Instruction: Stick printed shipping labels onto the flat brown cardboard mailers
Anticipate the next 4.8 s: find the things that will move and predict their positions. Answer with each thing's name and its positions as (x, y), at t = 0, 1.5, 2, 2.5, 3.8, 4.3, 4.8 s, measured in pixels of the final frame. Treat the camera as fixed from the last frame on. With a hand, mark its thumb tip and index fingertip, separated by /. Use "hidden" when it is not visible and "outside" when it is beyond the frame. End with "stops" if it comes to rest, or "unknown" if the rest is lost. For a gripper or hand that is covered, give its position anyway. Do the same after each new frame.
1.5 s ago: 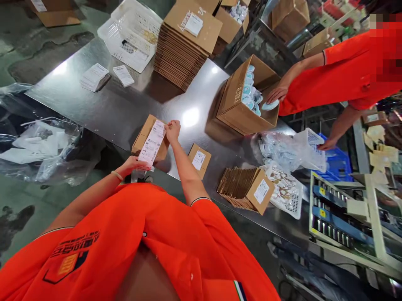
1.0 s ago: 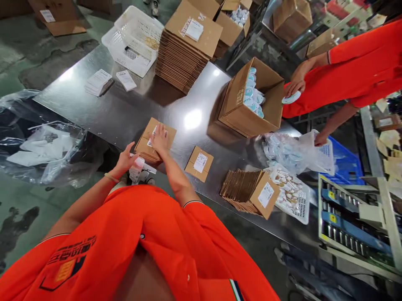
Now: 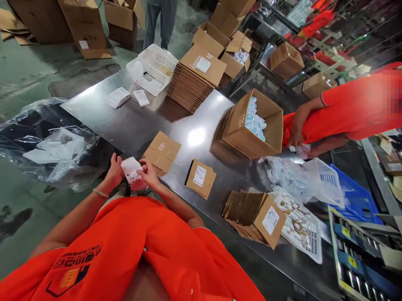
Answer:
strip of printed shipping labels: (132, 170) (142, 170) (147, 171) (134, 169) (148, 172) (143, 173) (148, 170)
flat brown cardboard mailer: (162, 152) (162, 152) (203, 167) (201, 173) (201, 173) (201, 173) hidden
flat brown cardboard mailer: hidden hidden (161, 151) (161, 151) (161, 151) (162, 151) (203, 173)
left hand: (131, 155)/(127, 152) (144, 162)/(145, 155) (152, 174)/(151, 168) (132, 158)/(127, 152) (148, 181)/(143, 179) (151, 165)/(150, 160) (148, 169)/(147, 158)
right hand: (136, 172)/(137, 167) (165, 146)/(172, 141) (203, 170)/(205, 167) (134, 166)/(140, 165) (170, 144)/(174, 140) (175, 151)/(177, 151) (166, 169)/(169, 168)

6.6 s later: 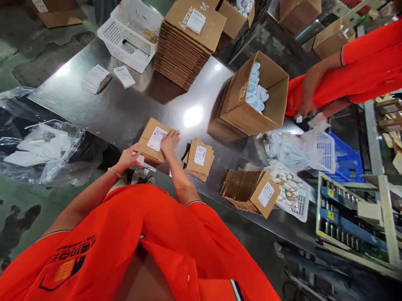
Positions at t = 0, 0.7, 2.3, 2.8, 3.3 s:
strip of printed shipping labels: (140, 161) (131, 156) (137, 163) (139, 162) (124, 163)
flat brown cardboard mailer: hidden (155, 140) (155, 140) (200, 158) (200, 161)
left hand: (141, 154)/(140, 148) (130, 151)/(124, 143) (140, 154)/(139, 147) (142, 166)/(141, 157) (125, 160)/(123, 157)
right hand: (162, 136)/(170, 131) (136, 166)/(139, 165) (161, 137)/(167, 132) (181, 157)/(182, 153) (128, 160)/(129, 159)

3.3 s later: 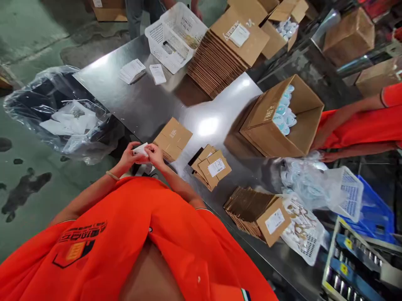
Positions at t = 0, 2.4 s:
left hand: (143, 149)/(140, 146) (139, 141)/(136, 140)

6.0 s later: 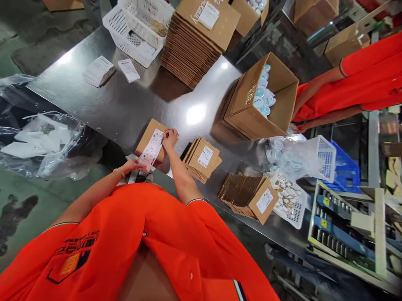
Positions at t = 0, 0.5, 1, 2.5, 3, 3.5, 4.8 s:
strip of printed shipping labels: (148, 155) (140, 164) (139, 159) (152, 152) (141, 163) (141, 162) (150, 155)
flat brown cardboard mailer: (153, 140) (153, 140) hidden (203, 155) (203, 155) hidden hidden
flat brown cardboard mailer: hidden hidden (156, 141) (156, 141) (158, 140) (205, 151) (212, 158)
left hand: (148, 167)/(142, 165) (139, 156)/(140, 149) (139, 154)/(136, 154) (155, 167)/(150, 166) (141, 156)/(141, 148) (145, 167)/(144, 157) (150, 170)/(146, 167)

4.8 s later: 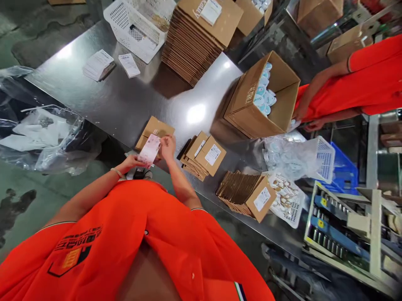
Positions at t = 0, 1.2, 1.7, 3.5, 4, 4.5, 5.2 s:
strip of printed shipping labels: (149, 150) (147, 162) (131, 156) (139, 162) (144, 159) (134, 163) (145, 161)
flat brown cardboard mailer: (156, 136) (173, 140) (207, 153) (207, 153) hidden hidden hidden
flat brown cardboard mailer: hidden (155, 139) (155, 139) (158, 138) (207, 153) stops
left hand: (149, 166)/(145, 163) (150, 156)/(148, 156) (129, 148)/(124, 142) (143, 153)/(145, 145) (148, 165)/(147, 154) (132, 152)/(131, 151) (151, 164)/(145, 157)
right hand: (160, 141)/(158, 141) (186, 147)/(187, 145) (136, 164)/(137, 164) (168, 140)/(172, 137) (195, 150)/(200, 146) (133, 158)/(137, 155) (143, 159)/(148, 157)

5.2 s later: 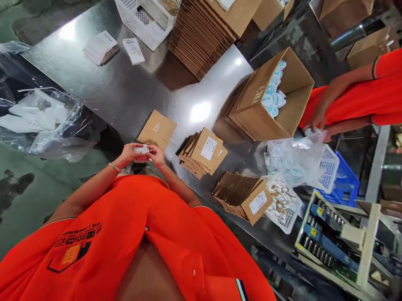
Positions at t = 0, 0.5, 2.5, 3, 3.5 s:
strip of printed shipping labels: (142, 153) (143, 148) (134, 152) (140, 150) (130, 150)
flat brown cardboard mailer: (157, 131) (157, 131) (161, 130) (185, 141) (212, 154)
left hand: (148, 156)/(143, 149) (151, 151)/(144, 145) (143, 141)/(145, 135) (143, 154)/(142, 144) (124, 134)/(120, 134)
right hand: (141, 151)/(146, 150) (142, 148)/(147, 147) (167, 138)/(173, 135) unknown

